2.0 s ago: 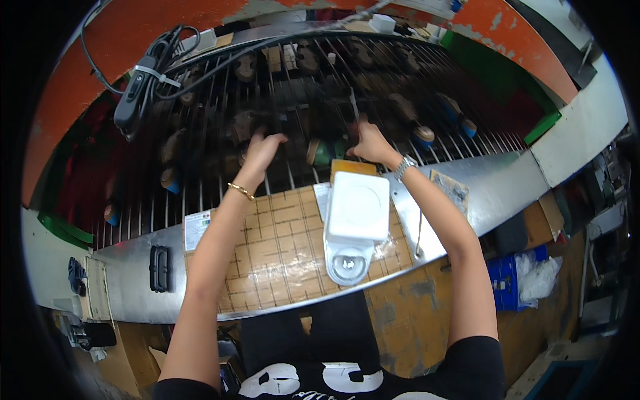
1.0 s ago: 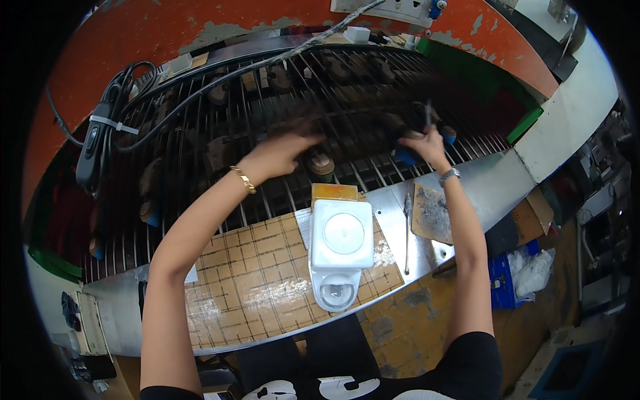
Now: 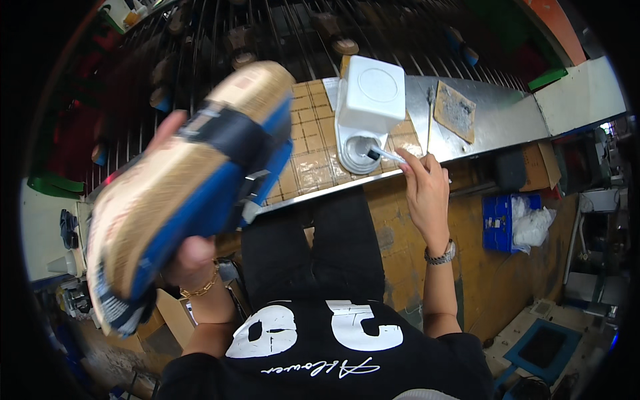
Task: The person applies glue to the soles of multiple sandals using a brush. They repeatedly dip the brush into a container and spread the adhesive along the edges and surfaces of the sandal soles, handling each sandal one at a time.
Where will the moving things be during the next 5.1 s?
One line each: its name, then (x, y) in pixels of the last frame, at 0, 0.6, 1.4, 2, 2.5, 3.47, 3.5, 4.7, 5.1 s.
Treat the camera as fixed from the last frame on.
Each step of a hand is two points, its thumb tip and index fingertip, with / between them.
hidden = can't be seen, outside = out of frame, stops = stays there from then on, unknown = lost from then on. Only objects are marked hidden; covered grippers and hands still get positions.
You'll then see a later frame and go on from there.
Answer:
white glue brush: (398, 159) (397, 161) (378, 177) (395, 161) (390, 137) (373, 223) (373, 227) (341, 226) (345, 270)
dark blue cork-soled sandal: (190, 190) (176, 199) (323, 208) (327, 220) (314, 213) (279, 223) (277, 223) (250, 212) (253, 221)
left hand: (201, 241)/(160, 115) (196, 195)/(145, 155) (313, 189)/(268, 160) (312, 215)/(298, 179) (291, 208)/(268, 167) (268, 189)/(239, 156) (267, 188)/(236, 155) (270, 160)/(206, 128) (265, 160)/(211, 126)
right hand: (404, 164)/(403, 153) (394, 161)/(394, 155) (389, 181)/(391, 162) (408, 163)/(407, 147) (403, 154)/(403, 131) (374, 224)/(374, 204) (373, 229)/(373, 208) (352, 231)/(349, 211) (347, 272)/(342, 257)

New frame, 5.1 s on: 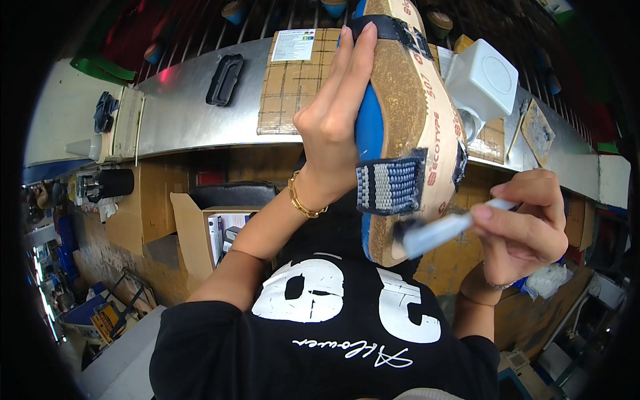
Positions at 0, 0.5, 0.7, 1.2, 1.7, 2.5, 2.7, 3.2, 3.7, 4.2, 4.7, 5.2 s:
white glue brush: (462, 223) (442, 200) (431, 234) (428, 220) (436, 233) (478, 143) (510, 131) (498, 117) (496, 183) (478, 127) (489, 144) (460, 189)
dark blue cork-soled sandal: (405, 130) (396, 123) (386, 125) (371, 146) (362, 154) (336, 124) (375, 141) (445, 153) (446, 159) (428, 140) (429, 154) (409, 151)
left hand: (393, 87)/(365, 25) (375, 91)/(352, 27) (368, 96)/(357, 36) (388, 120)/(387, 64) (387, 127)/(386, 74) (269, 73)/(355, 70) (320, 74)/(386, 89) (398, 107)/(447, 147) (398, 110)/(453, 163) (370, 58)/(450, 89) (375, 51)/(461, 88) (336, 28)/(443, 63)
right hand: (454, 227)/(475, 206) (441, 213)/(458, 189) (432, 238)/(442, 224) (443, 219)/(439, 208) (444, 227)/(449, 216) (483, 146)/(476, 151) (515, 143)/(522, 132) (510, 133)/(521, 118) (502, 181)/(514, 160) (486, 140)/(500, 127) (494, 148)/(502, 130) (467, 190)/(474, 169)

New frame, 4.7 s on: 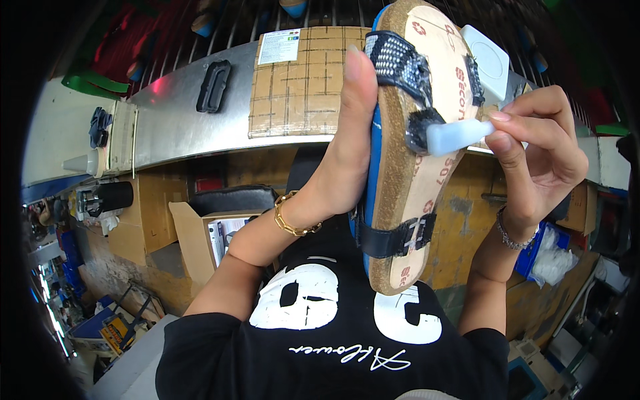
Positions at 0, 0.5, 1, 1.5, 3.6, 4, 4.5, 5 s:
white glue brush: (480, 130) (453, 179) (442, 204) (428, 240) (576, 149) (544, 55) (541, 42) (592, 124)
dark blue cork-soled sandal: (415, 145) (397, 143) (386, 140) (357, 111) (538, 51) (510, 21) (466, 18) (466, 18)
light blue cork-soled sandal: (535, 55) (535, 55) (535, 55) (535, 55) (535, 55) (525, 44) (517, 36) (563, 82)
left hand: (342, 42)/(446, 74) (307, 24)/(426, 50) (281, 18)/(403, 29) (223, 68)/(317, 26) outside outside outside/(385, 1) (394, 39)/(391, 47)
right hand: (485, 133)/(492, 114) (461, 179)/(466, 157) (452, 211)/(460, 180) (432, 233)/(444, 216) (542, 135)/(559, 123) (516, 36)/(531, 46) (513, 48)/(539, 47) (578, 103)/(579, 111)

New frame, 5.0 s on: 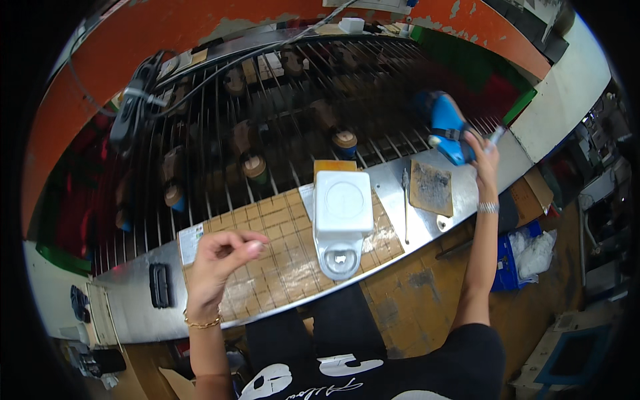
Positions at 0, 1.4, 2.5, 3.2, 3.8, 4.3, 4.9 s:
white glue brush: (490, 142) (365, 258) (341, 301) (360, 318) (340, 333) (318, 310) (334, 362)
light blue cork-soled sandal: (447, 126) (216, 343) (316, 323) (320, 340) (293, 329) (287, 325) (275, 332)
left hand: (252, 247)/(255, 251) (244, 322)/(181, 292) (280, 325)/(254, 285) (294, 336)/(278, 321) (292, 319)/(225, 301) (281, 310)/(214, 289) (267, 309)/(202, 296)
right hand: (467, 137)/(473, 140) (373, 260)/(373, 263) (358, 299)/(348, 297) (370, 319)/(362, 306) (346, 324)/(339, 312) (341, 310)/(331, 306) (340, 362)/(337, 351)

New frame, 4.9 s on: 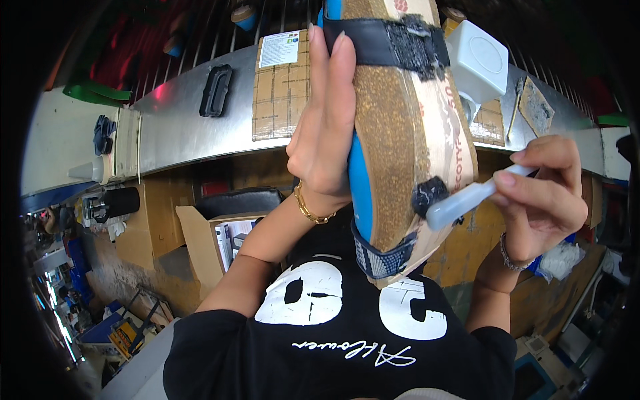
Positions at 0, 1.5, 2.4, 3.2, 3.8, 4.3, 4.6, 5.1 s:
white glue brush: (478, 194) (457, 181) (412, 222) (513, 102) (467, 116) (462, 116) (493, 138) (475, 122)
light blue cork-soled sandal: (405, 130) (373, 99) (352, 122) (331, 77) (327, 106) (330, 116) (329, 112) (332, 118)
left hand: (400, 100)/(333, 36) (372, 71)/(296, 14) (362, 88)/(334, 35) (317, 98)/(325, 54) (226, 62)/(347, 28) (234, 60)/(338, 31) (240, 64)/(342, 39) (264, 63)/(369, 66)
right hand: (482, 198)/(497, 173) (462, 173)/(473, 148) (428, 205)/(430, 192) (508, 111)/(476, 105) (389, 166)/(386, 150) (377, 175)/(385, 160) (486, 124)/(467, 127) (481, 129)/(484, 124)

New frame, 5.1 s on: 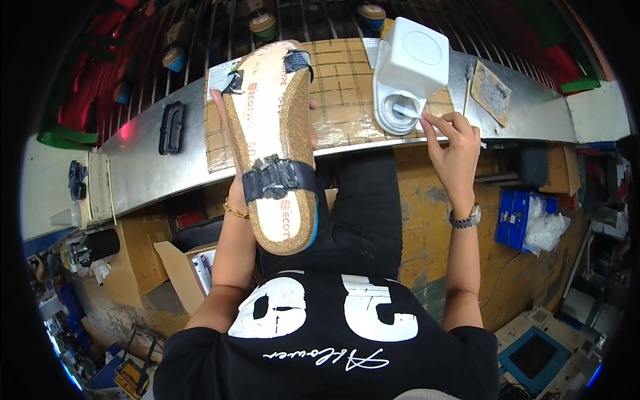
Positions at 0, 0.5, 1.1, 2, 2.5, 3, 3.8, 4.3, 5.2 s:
white glue brush: (422, 118) (433, 105) (421, 103) (416, 162) (370, 114) (391, 98) (376, 188) (372, 216) (353, 220)
light blue cork-soled sandal: (272, 142) (338, 146) (344, 151) (346, 163) (306, 140) (319, 148) (312, 160) (309, 152) (266, 119)
left hand: (204, 100)/(300, 85) (262, 85)/(351, 85) (257, 118)/(367, 113) (246, 112)/(368, 100) (198, 95)/(338, 70) (208, 90)/(346, 75) (181, 91)/(317, 50) (187, 79)/(311, 41) (139, 119)/(211, 49)
right hand: (429, 123)/(432, 118) (448, 116)/(453, 98) (430, 118)/(444, 90) (417, 161)/(427, 129) (391, 131)/(394, 108) (401, 118)/(413, 92) (399, 189)/(384, 163) (393, 217)/(387, 196) (379, 200)/(361, 189)

